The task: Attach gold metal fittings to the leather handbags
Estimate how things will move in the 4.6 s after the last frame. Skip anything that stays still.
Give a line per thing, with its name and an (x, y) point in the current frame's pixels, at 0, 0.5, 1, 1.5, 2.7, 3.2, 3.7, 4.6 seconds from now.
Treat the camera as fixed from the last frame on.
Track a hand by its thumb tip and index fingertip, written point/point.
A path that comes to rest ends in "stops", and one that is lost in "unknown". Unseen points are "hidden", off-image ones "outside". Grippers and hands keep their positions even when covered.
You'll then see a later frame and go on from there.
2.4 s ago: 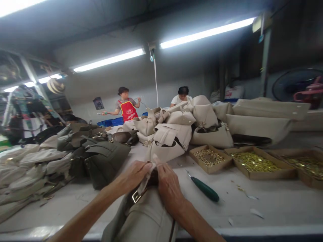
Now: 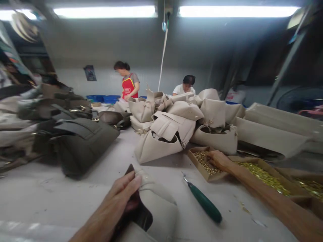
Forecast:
beige leather handbag: (151, 212) (144, 209) (132, 235) (131, 240) hidden hidden outside outside
small gold rivet: hidden hidden hidden hidden hidden hidden (140, 184) (122, 188)
left hand: (143, 178)/(141, 178) (140, 174)/(142, 184) (129, 179)/(128, 190) (128, 180)/(124, 194) unknown
right hand: (207, 156)/(208, 161) (201, 157)/(199, 161) (174, 193)/(171, 194) (172, 193)/(172, 199) (172, 191)/(172, 195) (179, 198)/(178, 197) (143, 185)/(143, 188) (124, 188)/(124, 194)

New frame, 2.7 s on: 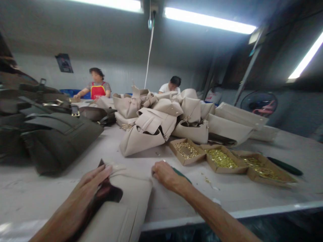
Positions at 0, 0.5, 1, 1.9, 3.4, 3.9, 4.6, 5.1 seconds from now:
beige leather handbag: hidden hidden (112, 220) (102, 221) (106, 217) (108, 216) outside (111, 218)
small gold rivet: hidden hidden (124, 165) (109, 169) (114, 164) hidden hidden hidden
right hand: (154, 175)/(154, 178) (160, 180)/(159, 179) (127, 166)/(127, 168) (110, 169)/(111, 173) (112, 159)/(118, 164) (108, 168)/(116, 167) (105, 165)/(117, 164) (115, 161)/(123, 165)

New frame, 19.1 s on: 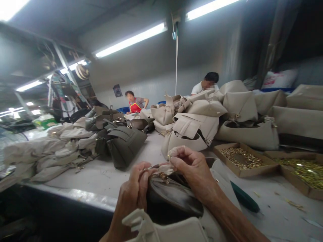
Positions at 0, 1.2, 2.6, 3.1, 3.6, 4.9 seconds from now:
beige leather handbag: (187, 208) (193, 214) (184, 219) (187, 211) (184, 197) (170, 207)
small gold rivet cap: (169, 157) (160, 179) (154, 176) hidden hidden hidden
left hand: (147, 172)/(152, 169) (157, 182)/(160, 183) (143, 190)/(149, 181) unknown
right hand: (170, 157)/(173, 156) (164, 184)/(165, 189) (155, 180)/(156, 182) (148, 185)/(152, 186) (149, 193)/(147, 194) (143, 194)/(138, 194)

